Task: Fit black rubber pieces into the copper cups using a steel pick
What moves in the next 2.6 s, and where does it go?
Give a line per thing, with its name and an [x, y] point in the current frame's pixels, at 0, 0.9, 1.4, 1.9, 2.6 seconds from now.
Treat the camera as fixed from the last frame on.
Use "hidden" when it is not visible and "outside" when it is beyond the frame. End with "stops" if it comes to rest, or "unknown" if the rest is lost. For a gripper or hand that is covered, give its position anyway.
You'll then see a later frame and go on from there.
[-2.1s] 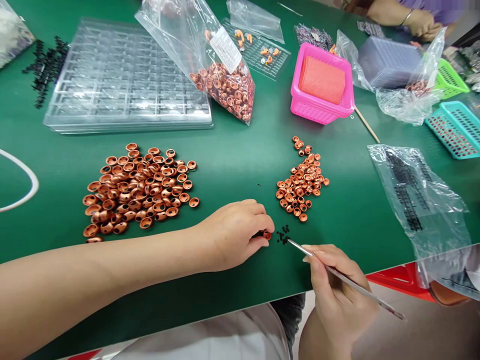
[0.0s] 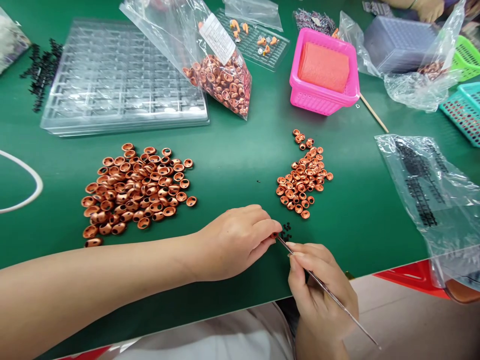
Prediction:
steel pick: [329, 292] [321, 299] [327, 297] [328, 293] [333, 283]

